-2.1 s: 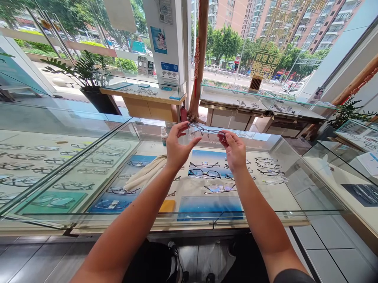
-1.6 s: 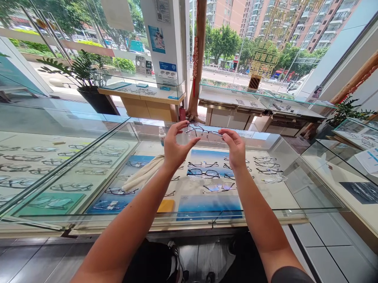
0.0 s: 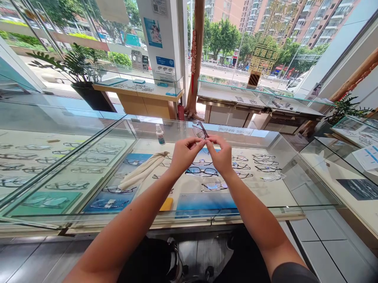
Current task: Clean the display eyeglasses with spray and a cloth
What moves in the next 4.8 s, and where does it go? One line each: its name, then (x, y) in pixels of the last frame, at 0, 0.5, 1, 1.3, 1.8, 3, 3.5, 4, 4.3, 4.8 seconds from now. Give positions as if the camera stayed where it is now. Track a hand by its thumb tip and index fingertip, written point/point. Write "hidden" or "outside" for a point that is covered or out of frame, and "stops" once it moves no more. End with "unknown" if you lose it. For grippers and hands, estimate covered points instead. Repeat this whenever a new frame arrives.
thin dark-rimmed eyeglasses: (203, 132) (207, 142) (206, 155) stops
glass-fronted display drawer: (213, 219) (213, 219) (213, 219) (213, 219) (213, 219) (215, 220) (216, 238) outside outside outside
left hand: (207, 142)/(205, 145) (202, 144)/(202, 145) (203, 153)/(202, 153) (204, 153)/(202, 154) (219, 207)/(210, 212) (216, 218)/(213, 220) (217, 234)/(214, 236) outside outside/(241, 275) outside
right hand: (207, 142)/(205, 143) (228, 132)/(231, 144) (224, 133)/(226, 145) (222, 134)/(225, 147) (243, 148)/(256, 167) outside unknown

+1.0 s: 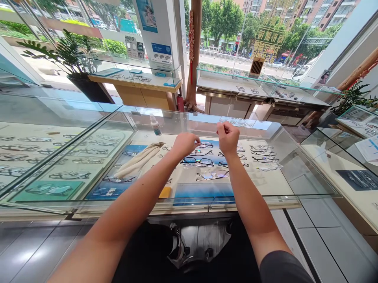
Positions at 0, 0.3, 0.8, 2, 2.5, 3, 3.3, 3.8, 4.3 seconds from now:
glass-fronted display drawer: (209, 208) (209, 208) (209, 208) (212, 208) (211, 224) outside outside outside outside
left hand: (199, 144)/(198, 144) (200, 144)/(199, 145) (210, 195)/(202, 200) (212, 206)/(210, 207) (213, 220)/(211, 222) outside (235, 278)/(232, 256) (224, 278)/outside outside
right hand: (218, 122)/(220, 135) (216, 123)/(220, 137) (234, 137)/(249, 157) outside outside outside (277, 153)/(273, 154) (266, 151)/(263, 148) (267, 148)/(264, 147)

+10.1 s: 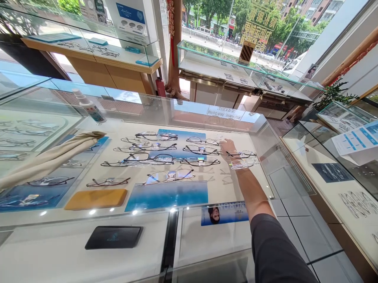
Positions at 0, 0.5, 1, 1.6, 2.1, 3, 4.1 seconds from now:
thin metal eyeglasses: (242, 157) (242, 157) (242, 157) (242, 157) (238, 159) (230, 187) hidden
dark wire-frame eyeglasses: (223, 146) hidden hidden hidden hidden hidden (225, 166)

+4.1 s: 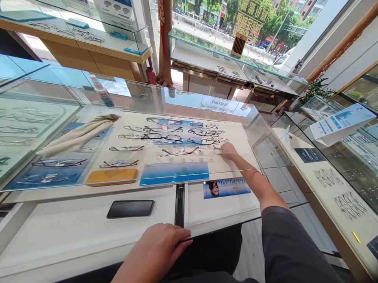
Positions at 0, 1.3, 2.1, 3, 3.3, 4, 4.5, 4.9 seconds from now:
glass-fronted display drawer: (179, 234) (179, 236) (175, 241) (167, 249) (166, 251) (167, 248) stops
rimless purple-tinted eyeglasses: (180, 151) (180, 151) (177, 153) (177, 211) (176, 179) (175, 174) stops
left hand: (190, 238)/(188, 246) (191, 241)/(189, 247) (193, 247)/(188, 250) (181, 253)/(179, 255) (181, 254)/(180, 255) (181, 253)/(180, 256) (182, 251)/(183, 252) (182, 252)/(182, 252)
right hand: (221, 153)/(221, 152) (227, 161)/(225, 161) (189, 160)/(190, 160) (186, 218)/(183, 220) (184, 187)/(180, 184) (179, 187)/(177, 181) (203, 144)/(205, 143) (205, 141)/(203, 140)

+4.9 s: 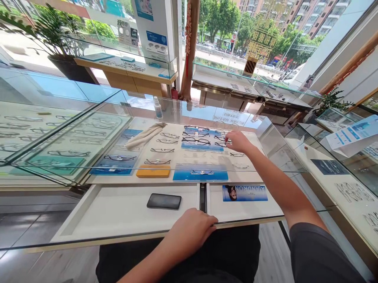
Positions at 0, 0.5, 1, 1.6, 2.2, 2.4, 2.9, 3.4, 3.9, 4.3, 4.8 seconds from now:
dark half-rim eyeglasses: (223, 144) (223, 151) (226, 200) (216, 158) stops
right hand: (228, 144)/(226, 143) (230, 153)/(229, 154) (235, 200)/(234, 199) (221, 158)/(218, 159) (217, 154)/(215, 156) (218, 156)/(215, 157) (216, 159)/(216, 159) (220, 149)/(217, 147) (216, 152)/(214, 151) (212, 159)/(211, 159) (225, 143)/(227, 146)

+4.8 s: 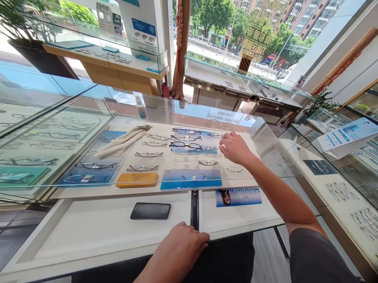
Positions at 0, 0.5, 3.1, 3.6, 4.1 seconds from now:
slim black eyeglasses: (219, 136) (219, 138) (207, 147) stops
right hand: (219, 148)/(221, 151) (219, 146)/(217, 143) (205, 141)/(204, 141) (176, 182)/(182, 182) (178, 233)/(177, 247)

